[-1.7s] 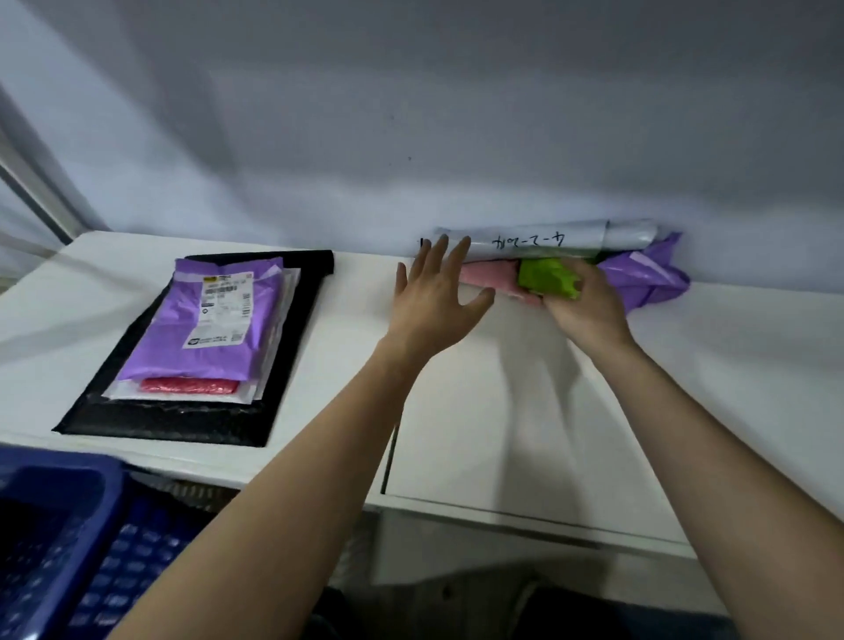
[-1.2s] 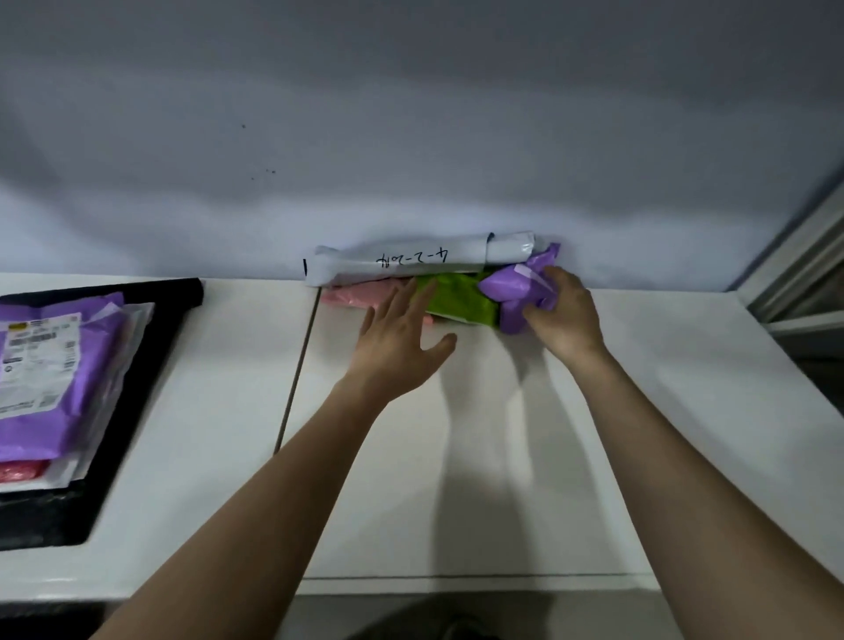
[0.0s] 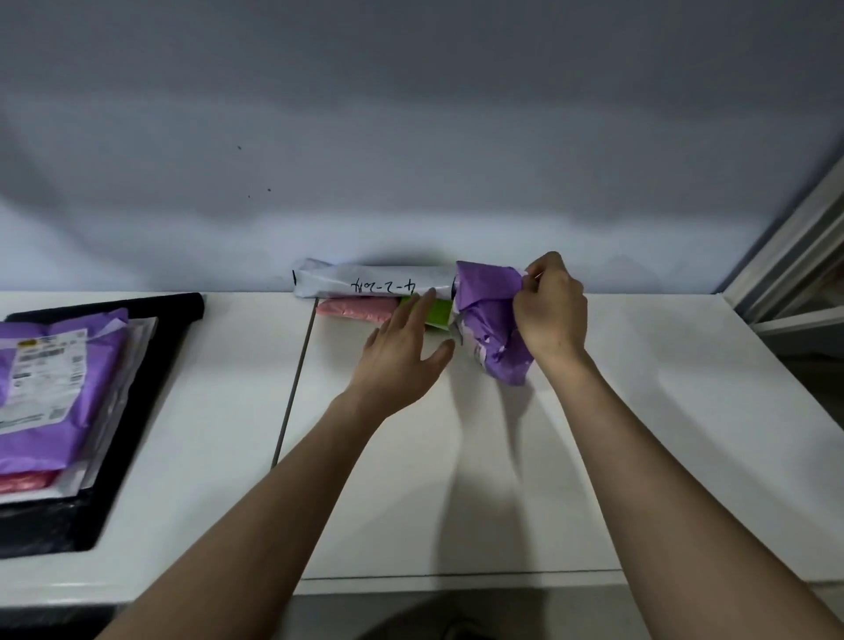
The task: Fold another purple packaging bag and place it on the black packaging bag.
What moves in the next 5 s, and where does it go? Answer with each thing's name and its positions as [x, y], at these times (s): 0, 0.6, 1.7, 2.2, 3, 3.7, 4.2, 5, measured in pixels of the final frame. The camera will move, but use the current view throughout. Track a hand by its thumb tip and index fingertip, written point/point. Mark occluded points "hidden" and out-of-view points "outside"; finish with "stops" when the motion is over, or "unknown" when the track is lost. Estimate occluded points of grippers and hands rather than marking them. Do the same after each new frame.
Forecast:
small purple mailer bag: [492, 319] [343, 435] [310, 374] [345, 446] [352, 466] [351, 460] stops
left hand: [451, 339]/[430, 285] [327, 371]/[347, 347] [246, 305]/[246, 341] [279, 384]/[283, 374] [297, 435]/[291, 450] [285, 430]/[267, 420] [347, 457]/[352, 412] [348, 451]/[348, 413]
right hand: [542, 288]/[532, 272] [378, 350]/[371, 339] [422, 314]/[417, 341] [421, 377]/[419, 387] [398, 423]/[409, 433] [419, 432]/[431, 393] [359, 442]/[374, 405] [360, 442]/[377, 405]

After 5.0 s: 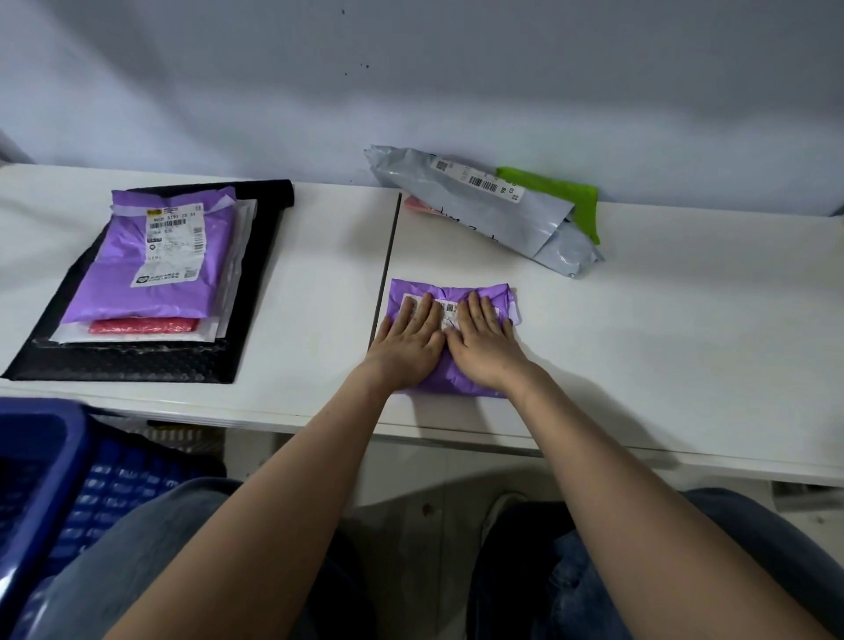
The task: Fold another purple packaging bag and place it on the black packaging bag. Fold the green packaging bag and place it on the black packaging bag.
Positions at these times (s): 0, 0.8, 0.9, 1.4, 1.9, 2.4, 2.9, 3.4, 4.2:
small purple mailer bag: [447, 335] [445, 338] [442, 338] [433, 302] [320, 224] [152, 247] [175, 270] [178, 274] [155, 265]
left hand: [436, 333]/[434, 302] [415, 310]/[376, 275] [413, 311]/[378, 289] [394, 307]/[380, 295] [254, 237]/[239, 214] [90, 245]/[98, 215] [160, 258]/[157, 247] [168, 261]/[152, 238] [418, 235]/[385, 179]
right hand: [448, 326]/[462, 297] [453, 390]/[460, 301] [456, 389]/[453, 306] [478, 292]/[487, 293] [362, 259]/[365, 240] [181, 274]/[190, 271] [157, 275]/[184, 248] [158, 276]/[186, 246] [470, 241]/[492, 193]

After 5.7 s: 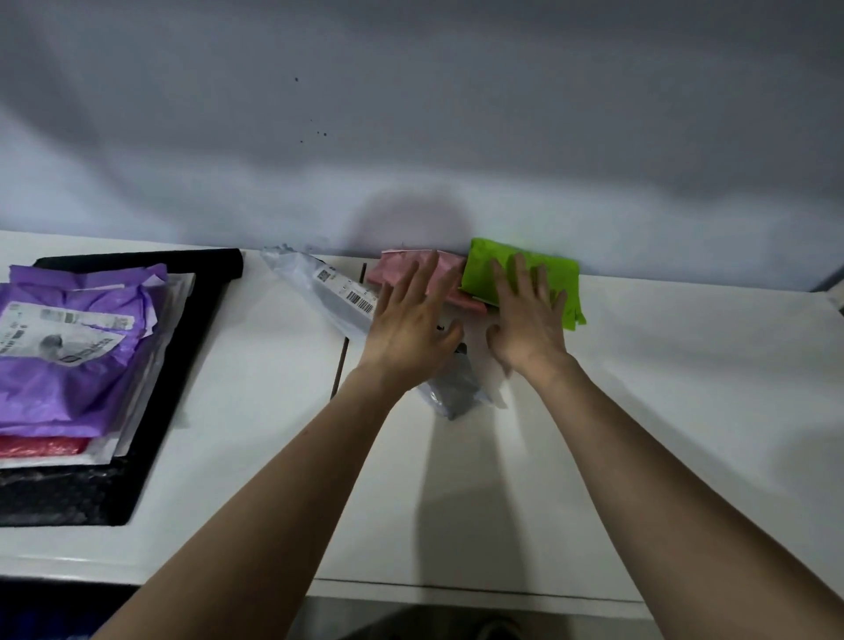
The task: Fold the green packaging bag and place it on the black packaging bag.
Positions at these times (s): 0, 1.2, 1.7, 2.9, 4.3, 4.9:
green mailer bag: [522, 280] [442, 349] [418, 465] [422, 495] [350, 428] [67, 306]
left hand: [456, 320]/[453, 260] [396, 330]/[395, 305] [394, 437]/[347, 410] [378, 440]/[374, 390] [315, 388]/[308, 340] outside
right hand: [497, 326]/[498, 260] [486, 348]/[472, 329] [392, 456]/[413, 418] [388, 456]/[395, 399] [346, 426]/[387, 374] [117, 338]/[103, 297]

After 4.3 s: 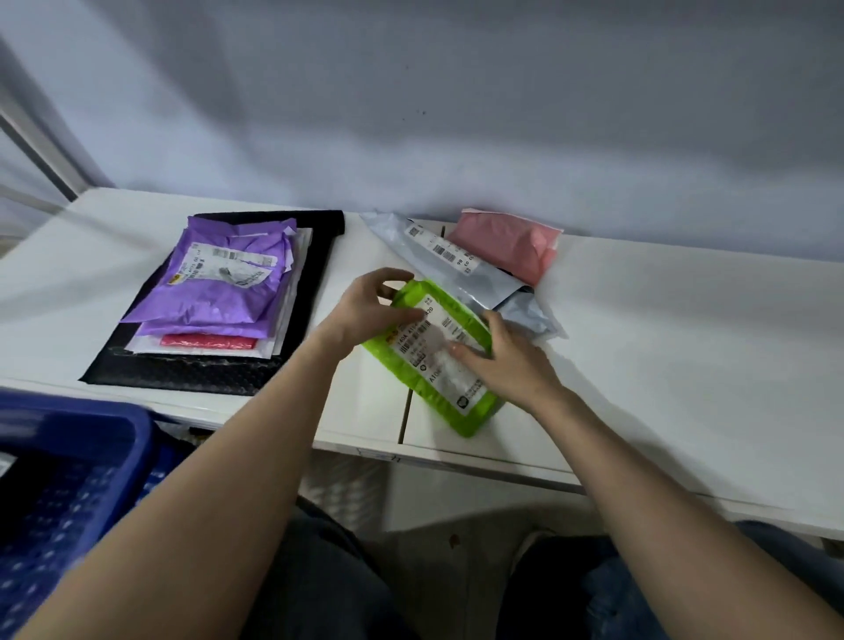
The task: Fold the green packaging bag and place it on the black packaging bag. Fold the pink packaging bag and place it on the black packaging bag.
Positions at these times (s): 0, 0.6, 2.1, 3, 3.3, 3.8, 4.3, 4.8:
green mailer bag: [438, 354] [235, 244] [239, 263] [241, 265] [227, 263] stops
pink mailer bag: [506, 243] [506, 243] [506, 243] [506, 243] [506, 243] [510, 244] [505, 241] [522, 222]
left hand: [423, 312]/[415, 278] [182, 234]/[164, 220] [233, 273]/[233, 244] [236, 271]/[238, 247] [278, 254]/[269, 215] [485, 266]/[476, 226] [505, 281]/[495, 248] [510, 268]/[504, 225]
right hand: [445, 341]/[473, 310] [286, 267]/[276, 238] [253, 282]/[260, 261] [252, 279]/[262, 260] [345, 254]/[345, 233] [540, 269]/[537, 271] [522, 270]/[514, 262] [546, 234]/[533, 217]

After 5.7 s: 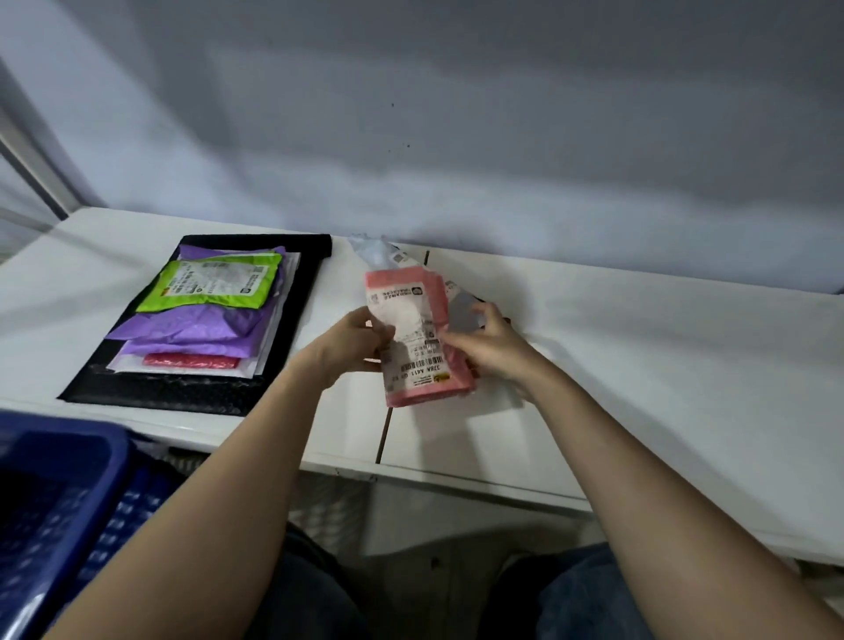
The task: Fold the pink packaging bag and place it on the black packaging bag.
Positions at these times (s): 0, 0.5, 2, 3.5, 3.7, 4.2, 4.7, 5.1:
pink mailer bag: [417, 335] [436, 381] [434, 382] [433, 379] [431, 387] [370, 325] [199, 272] [206, 282]
left hand: [395, 330]/[394, 329] [394, 333]/[384, 318] [430, 365]/[425, 335] [440, 369]/[428, 348] [435, 361]/[409, 328] [344, 310]/[301, 291] [165, 277]/[178, 264] [191, 287]/[203, 268]
right hand: [431, 334]/[464, 311] [463, 356]/[446, 346] [439, 361]/[447, 328] [435, 360]/[443, 342] [434, 360]/[448, 344] [391, 296]/[407, 286] [210, 297]/[217, 273] [202, 297]/[218, 267]

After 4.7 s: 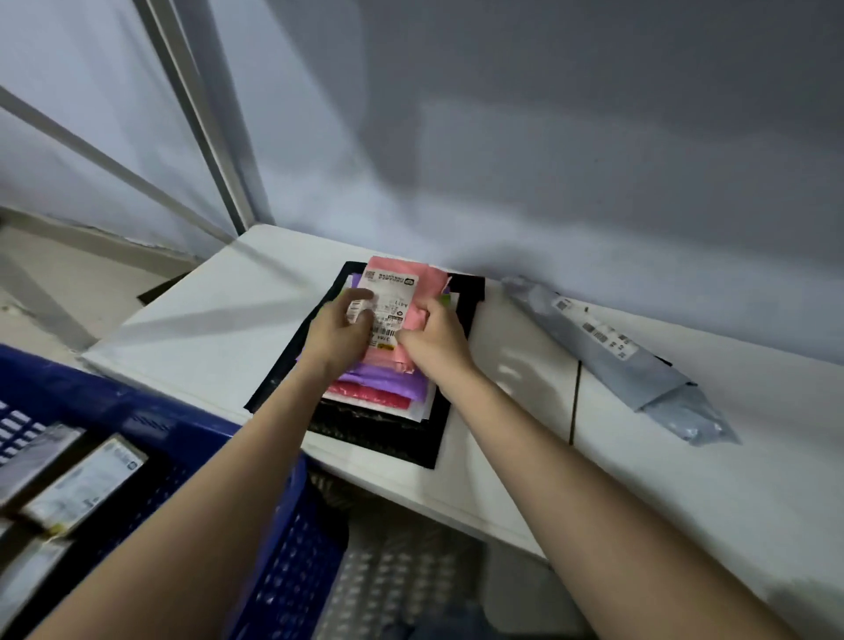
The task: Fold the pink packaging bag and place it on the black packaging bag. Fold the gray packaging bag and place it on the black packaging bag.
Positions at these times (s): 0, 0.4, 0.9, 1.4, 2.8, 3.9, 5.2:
long gray mailer bag: [617, 359] [617, 359] [617, 359] [617, 359] [606, 357] [646, 406] [626, 466]
left hand: [366, 311]/[375, 299] [380, 322]/[381, 300] [382, 326]/[382, 307] [380, 326]/[379, 304] [597, 402]/[593, 371] [616, 416]/[621, 386] [633, 447]/[607, 406]
right hand: [402, 336]/[406, 311] [385, 332]/[396, 302] [389, 336]/[398, 312] [389, 339]/[400, 313] [674, 416]/[685, 375] [694, 414]/[687, 358] [650, 450]/[647, 419]

